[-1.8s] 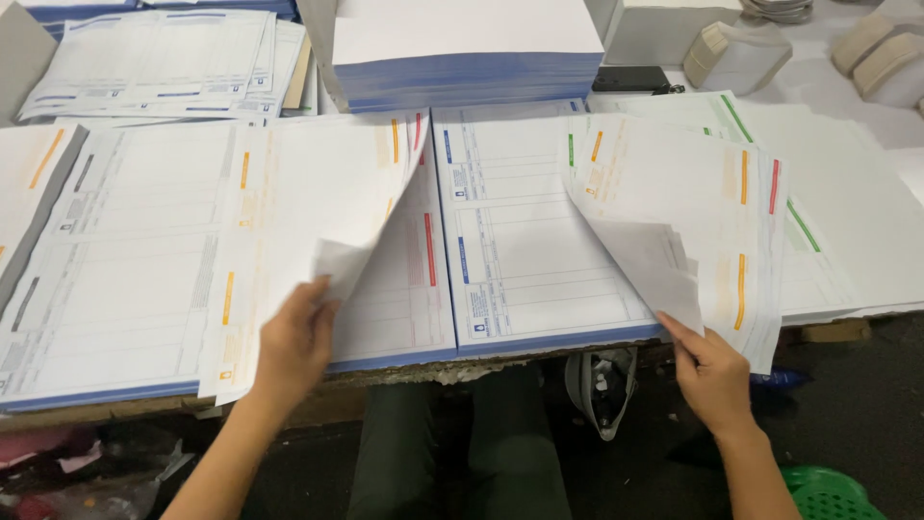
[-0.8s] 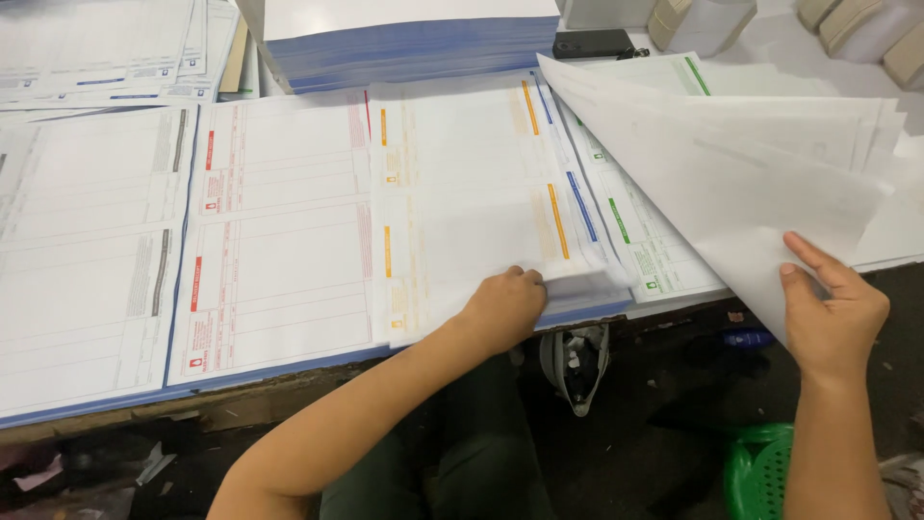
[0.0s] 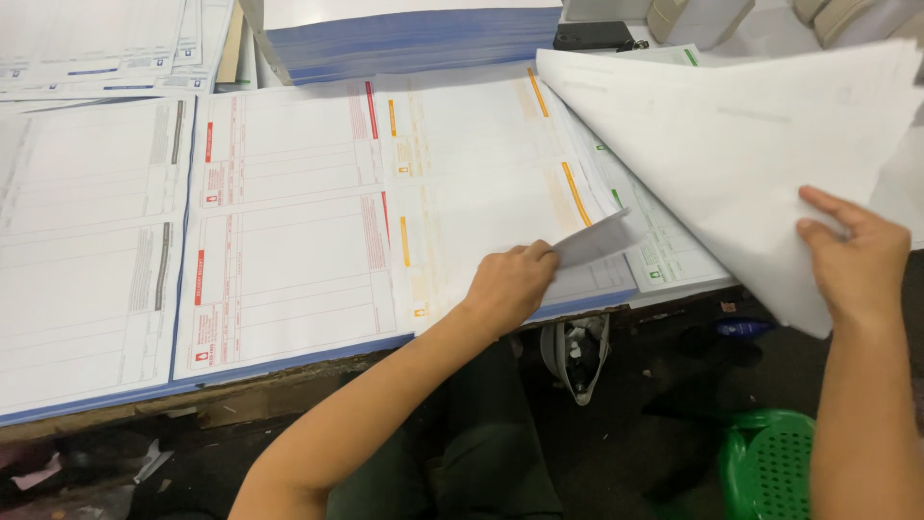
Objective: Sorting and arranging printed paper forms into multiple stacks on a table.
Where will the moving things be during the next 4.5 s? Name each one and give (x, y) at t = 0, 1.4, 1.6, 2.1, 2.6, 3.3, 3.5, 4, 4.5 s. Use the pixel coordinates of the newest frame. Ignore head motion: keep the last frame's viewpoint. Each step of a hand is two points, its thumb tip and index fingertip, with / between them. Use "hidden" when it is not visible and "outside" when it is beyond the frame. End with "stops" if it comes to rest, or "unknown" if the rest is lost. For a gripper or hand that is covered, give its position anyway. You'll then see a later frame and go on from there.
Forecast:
bundle of printed forms: (751, 159) (498, 200) (590, 191) (628, 183) (656, 168) (666, 159) (667, 157) (658, 163) (622, 171)
left hand: (553, 273)/(545, 269) (445, 293)/(442, 260) (450, 286)/(444, 256) stops
right hand: (802, 229)/(809, 191) (560, 323)/(570, 322) (649, 277)/(644, 276) (693, 285)/(705, 261) (698, 280)/(710, 296) (633, 275)/(692, 267) (640, 268)/(692, 255) (704, 244)/(712, 245) (630, 260)/(641, 270)

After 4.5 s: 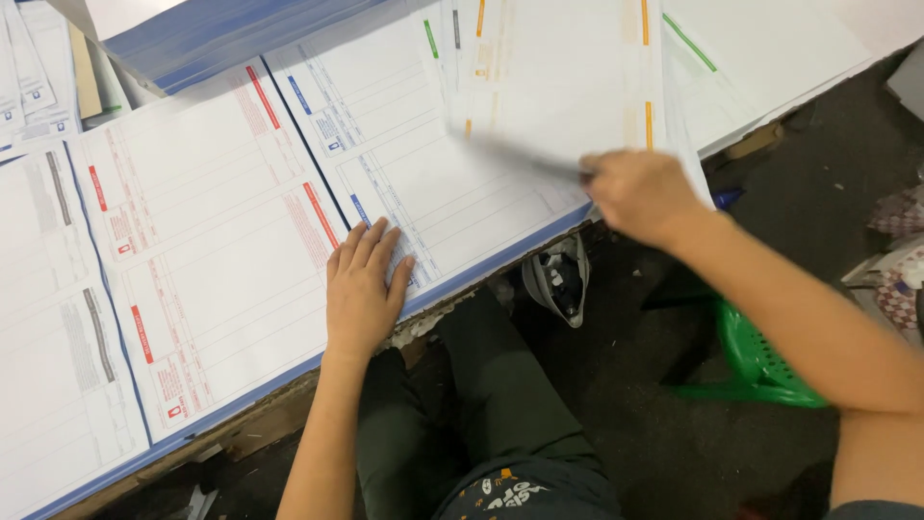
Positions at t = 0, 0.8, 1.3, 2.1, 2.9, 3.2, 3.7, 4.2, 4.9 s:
bundle of printed forms: (563, 87) (551, 79) (473, 124) (336, 202) (262, 133) (248, 135) (201, 133) (263, 130) (256, 145)
left hand: (409, 261)/(393, 230) (332, 282)/(300, 246) (340, 239)/(332, 208) (153, 269)/(145, 255) (62, 266)/(80, 266) (5, 271)/outside outside (45, 185)/outside outside
right hand: (593, 183)/(607, 190) (607, 164)/(619, 159) unknown

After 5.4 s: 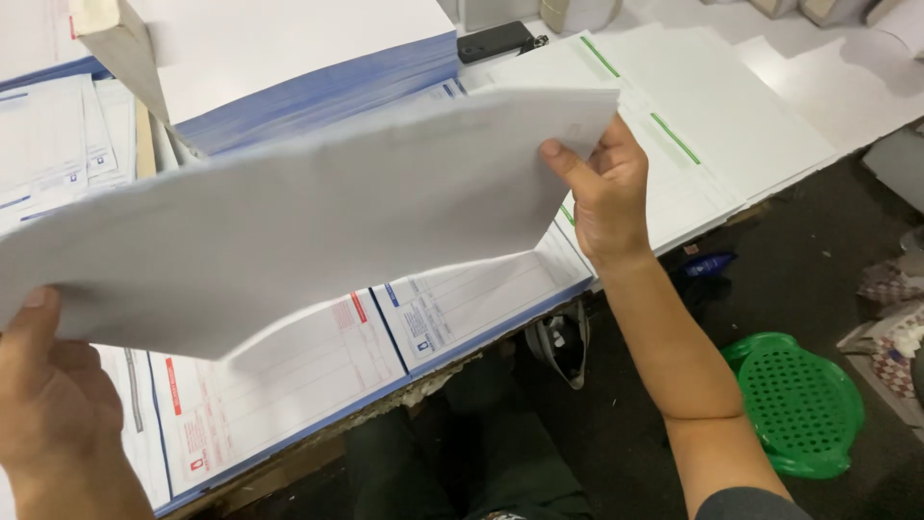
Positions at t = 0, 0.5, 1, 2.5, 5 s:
bundle of printed forms: (332, 217) (318, 231) (315, 228) (719, 68) hidden
left hand: (69, 285)/(43, 248) (60, 299)/outside (41, 274)/outside outside unknown
right hand: (549, 140)/(552, 114) (543, 136)/(608, 41) (546, 132)/(550, 113) (782, 176)/(770, 171) (602, 183)/(610, 163)

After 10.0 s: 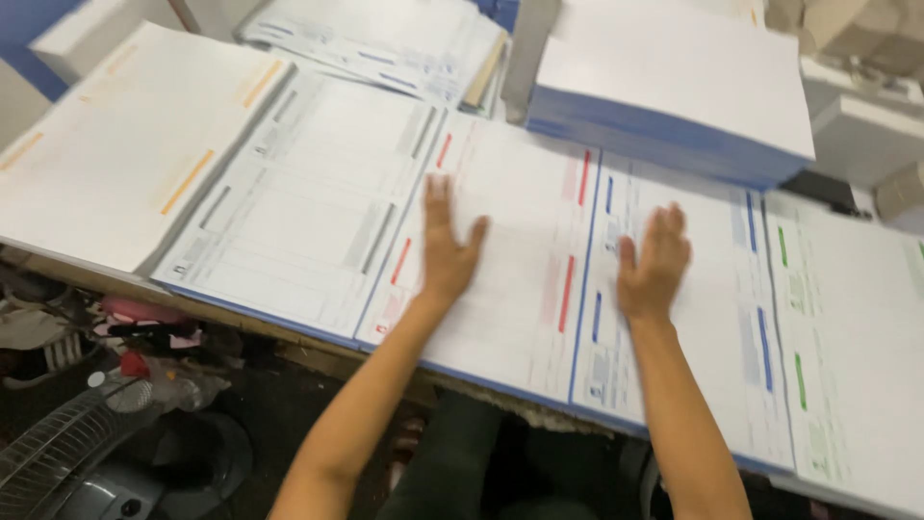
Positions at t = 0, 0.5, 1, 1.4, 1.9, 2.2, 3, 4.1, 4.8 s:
set of orange-topped forms: (127, 144) (127, 144) (102, 148) (95, 158) (284, 178) (290, 184) (306, 199) (506, 234) (502, 228)
left hand: (483, 220)/(448, 179) (135, 256)/(77, 226) (108, 259)/(69, 231) (158, 228)/(163, 206) (329, 327)/(320, 310) (342, 316)/(325, 282) (311, 307)/(316, 295) (441, 354)/(457, 338) (426, 320)/(423, 318)
right hand: (615, 236)/(645, 211) (597, 252)/(627, 229) (601, 255)/(630, 231) (602, 250)/(630, 229) (608, 256)/(638, 235) (606, 256)/(636, 235) (607, 255)/(636, 235) (504, 341)/(500, 332) (476, 346)/(490, 324)

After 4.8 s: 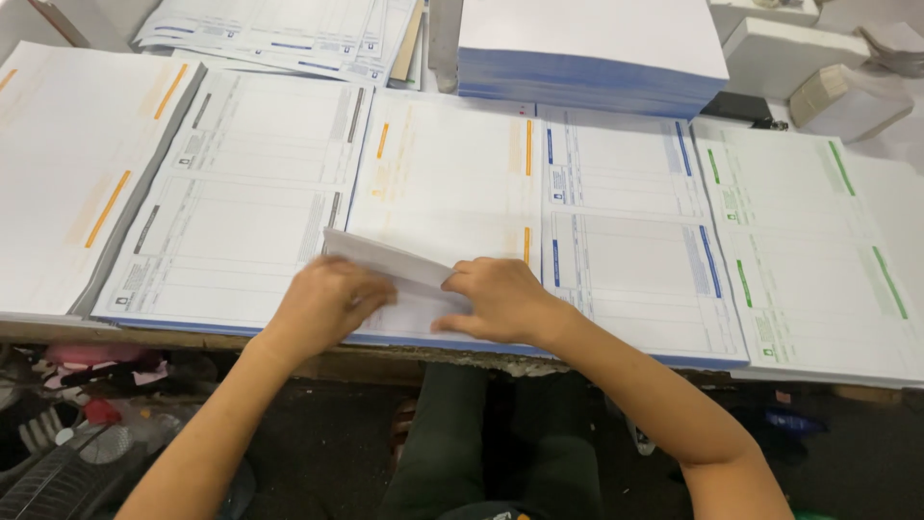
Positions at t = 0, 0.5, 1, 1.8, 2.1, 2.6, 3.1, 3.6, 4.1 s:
set of orange-topped forms: (450, 195) (476, 208) (616, 229) (618, 220) (613, 218) (611, 220) (613, 221) (622, 221) (623, 209)
set of orange-topped forms: (72, 173) (72, 173) outside (237, 193) (250, 181) (279, 175) (325, 187) (465, 203) (479, 211)
left hand: (390, 299)/(387, 298) (70, 266)/(13, 241) (36, 305)/(1, 291) (261, 325)/(274, 303) (255, 320)/(260, 299) (227, 274)/(213, 266) (289, 280)/(284, 278) (431, 326)/(459, 309) (470, 338)/(478, 310)
right hand: (445, 315)/(455, 293) (511, 323)/(502, 316) (609, 363)/(623, 335) (646, 332)/(642, 325) (627, 342)/(633, 326) (636, 326)/(631, 321) (632, 338)/(634, 329) (634, 332)/(630, 322) (632, 313)/(635, 310)

